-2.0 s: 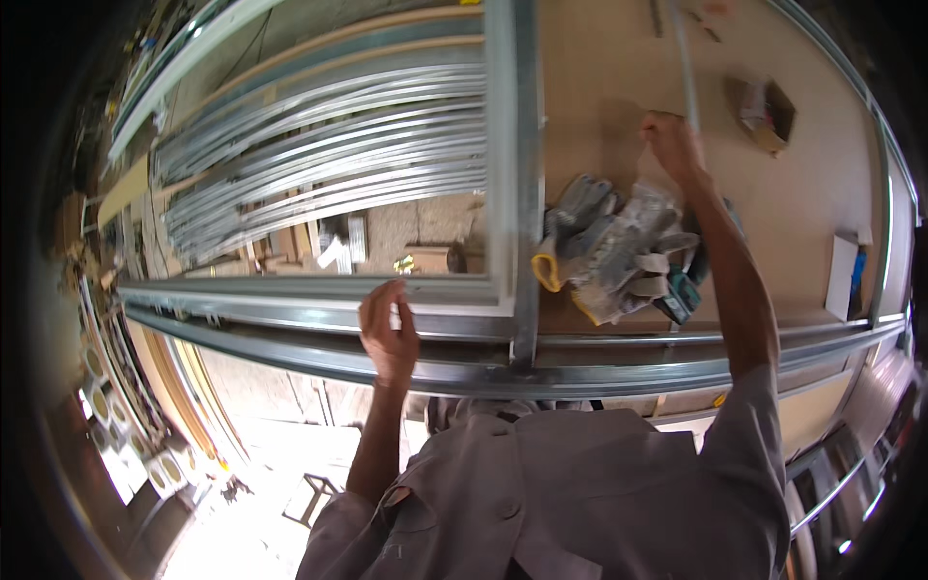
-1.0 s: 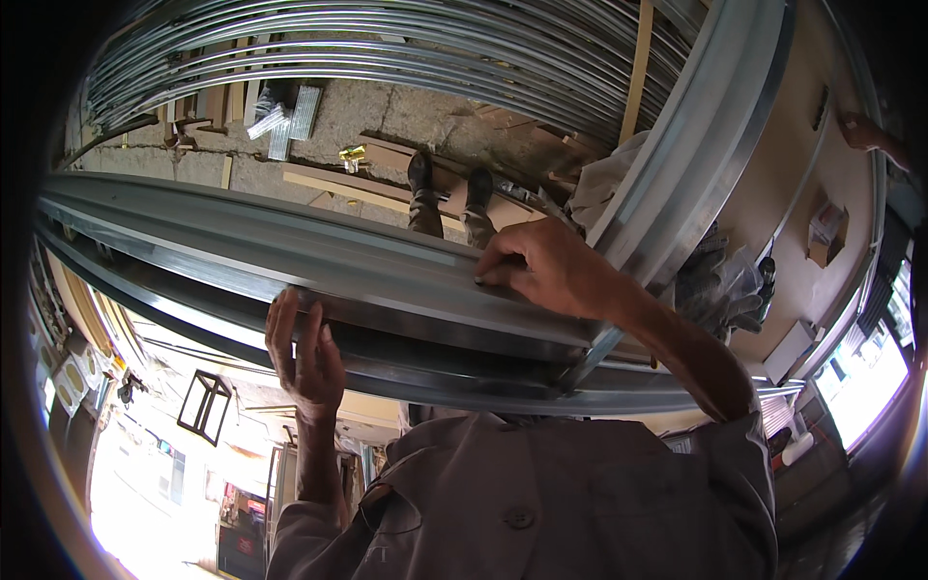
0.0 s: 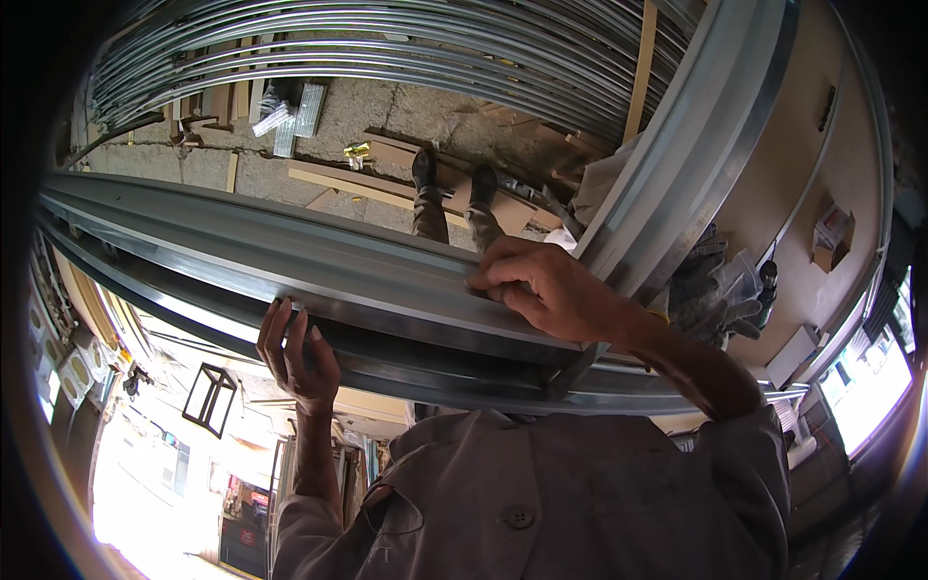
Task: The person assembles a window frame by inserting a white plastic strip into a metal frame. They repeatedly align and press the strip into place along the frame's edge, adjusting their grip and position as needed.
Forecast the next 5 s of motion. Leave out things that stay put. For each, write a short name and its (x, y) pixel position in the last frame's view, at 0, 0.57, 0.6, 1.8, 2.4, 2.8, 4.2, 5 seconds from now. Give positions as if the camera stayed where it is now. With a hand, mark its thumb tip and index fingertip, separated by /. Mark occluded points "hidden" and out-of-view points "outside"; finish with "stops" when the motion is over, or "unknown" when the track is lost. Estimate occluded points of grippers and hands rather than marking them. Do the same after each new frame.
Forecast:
left hand: (307, 329)/(300, 310) (335, 332)/(322, 312) (347, 333)/(332, 313) (456, 299)/(448, 269) (462, 285)/(459, 266) (459, 285)/(470, 263) (446, 338)/(453, 284) (425, 299)/(444, 272)
right hand: (505, 293)/(479, 285) (493, 302)/(484, 290) (490, 308)/(483, 292) (485, 300)/(473, 282) (486, 285)/(476, 273) (483, 287)/(466, 272) (484, 330)/(478, 288) (546, 374)/(556, 350)

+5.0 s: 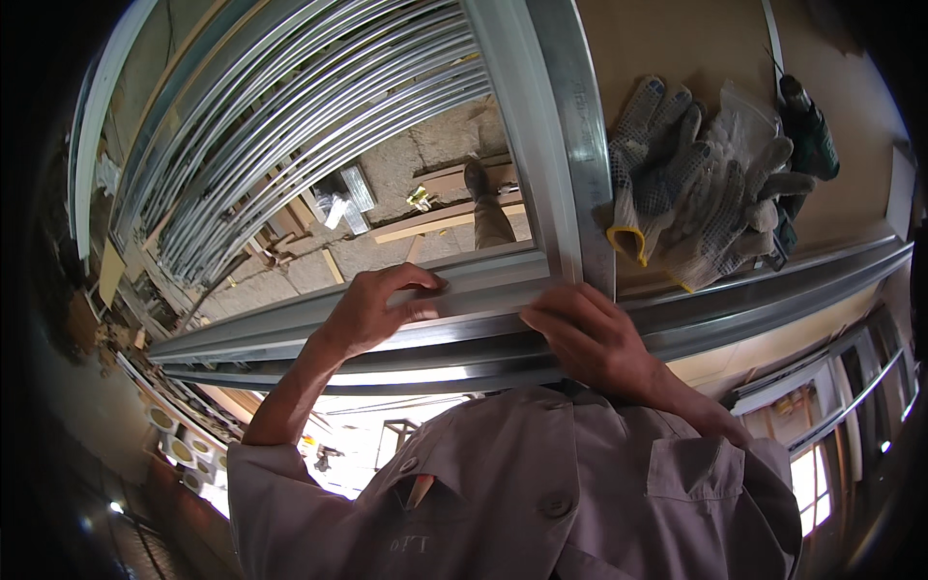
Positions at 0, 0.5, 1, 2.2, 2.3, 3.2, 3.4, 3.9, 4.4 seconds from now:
small round white plastic cap: hidden (438, 287) hidden (419, 282) (406, 253) hidden hidden hidden hidden
left hand: (430, 311)/(434, 284) (432, 282)/(436, 283) (432, 287)/(437, 285) (408, 286)/(411, 282) (408, 269)/(413, 258) (366, 305)/(358, 290) (362, 392)/(350, 388) (490, 372)/(475, 369) (538, 341)/(522, 334)
right hand: (551, 337)/(534, 313) (609, 347)/(612, 333) (615, 341)/(617, 320) (612, 340)/(614, 317) (618, 339)/(617, 315) (638, 330)/(637, 309) (641, 318)/(641, 302) (525, 335)/(526, 330) (498, 138)/(498, 132)

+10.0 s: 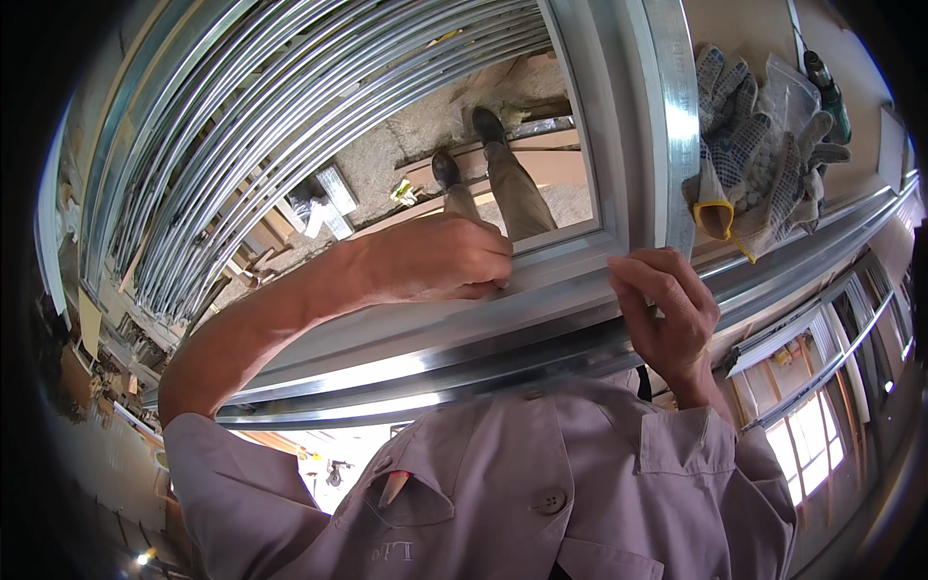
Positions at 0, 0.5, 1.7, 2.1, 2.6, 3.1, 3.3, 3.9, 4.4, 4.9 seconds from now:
small round white plastic cap: (503, 289) (503, 284) (516, 286) (520, 284) (526, 282) (532, 280) (534, 278) (531, 283) (537, 278) (539, 280)
left hand: (483, 293)/(489, 286) (489, 290)/(495, 282) (486, 304)/(501, 292) (479, 307)/(485, 294) (462, 317)/(465, 295) (440, 324)/(426, 307) (441, 321)/(423, 304) (447, 315)/(430, 298) (451, 322)/(430, 292) (450, 326)/(430, 300)
right hand: (615, 277)/(615, 260) (613, 291)/(616, 276) (517, 275)/(513, 273) (516, 273)/(513, 273) (520, 277)/(516, 270) (532, 267)/(522, 275) (534, 266)/(521, 271) (532, 264)/(522, 270) (532, 267)/(484, 244) (543, 274)/(526, 274)

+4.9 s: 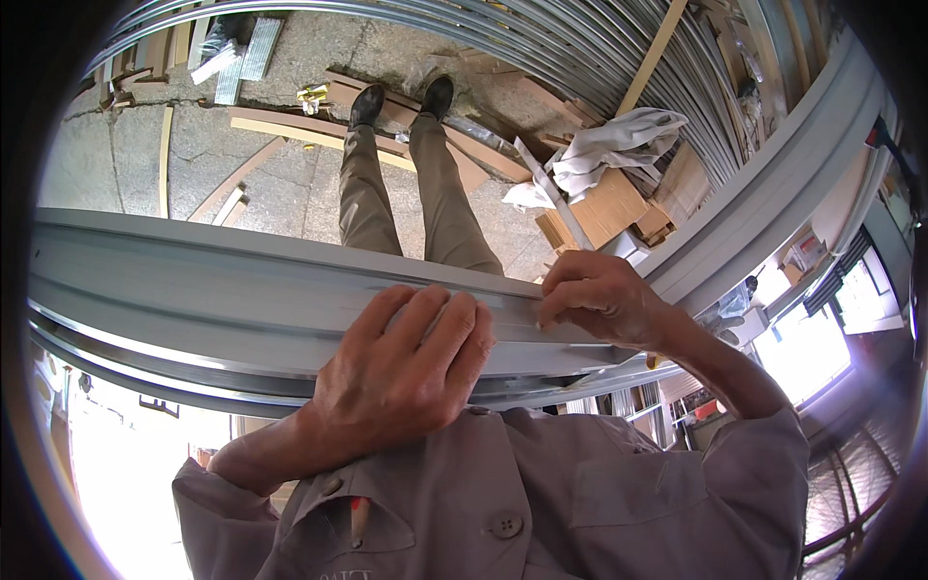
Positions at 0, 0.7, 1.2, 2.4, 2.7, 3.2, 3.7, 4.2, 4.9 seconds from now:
small round white plastic cap: (539, 325) (541, 330) hidden (533, 323) (529, 323) (521, 324) (512, 325) (525, 324) (516, 320)
left hand: (465, 345)/(471, 311) (466, 341)/(470, 307) (468, 338)/(472, 302) (462, 346)/(476, 311) (540, 302)/(519, 271) (524, 328)/(485, 305) (506, 327)/(489, 282) (499, 314)/(494, 304) (484, 300)/(490, 306)
right hand: (551, 324)/(548, 320) (555, 322)/(549, 320) (555, 317)/(552, 318) (536, 297)/(527, 273) (610, 290)/(616, 270) (580, 378)/(593, 372) (556, 390)/(570, 380) (551, 395)/(571, 388) (539, 394)/(558, 387)

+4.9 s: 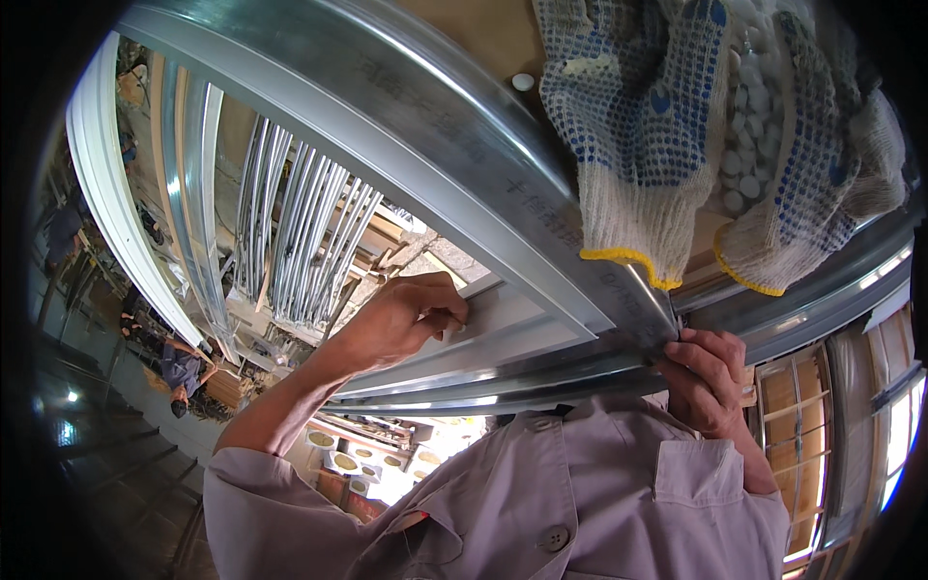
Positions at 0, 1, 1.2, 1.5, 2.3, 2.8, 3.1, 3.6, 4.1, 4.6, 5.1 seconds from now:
small round white plastic cap: (461, 328) (462, 328) (463, 328) (463, 329) (461, 340) (473, 325) (474, 327) (482, 321) (491, 314) (499, 314) (517, 307)
left hand: (443, 322)/(454, 322) (454, 325)/(446, 319) (460, 316)/(464, 306) (450, 336)/(455, 327) (445, 351)/(456, 331) (478, 327)/(481, 292) (474, 325)/(477, 315) (434, 317)/(424, 307) (395, 395)/(388, 394) (422, 404)/(418, 399) (431, 404)/(425, 401)
right hand: (667, 371)/(664, 361) (657, 372)/(649, 365) (659, 371)/(652, 369) (660, 376)/(657, 371) (670, 367)/(666, 366) (695, 356)/(683, 354) (630, 383)/(597, 385) (486, 323)/(485, 314) (496, 315)/(498, 303) (494, 316)/(495, 309) (508, 316)/(513, 265)

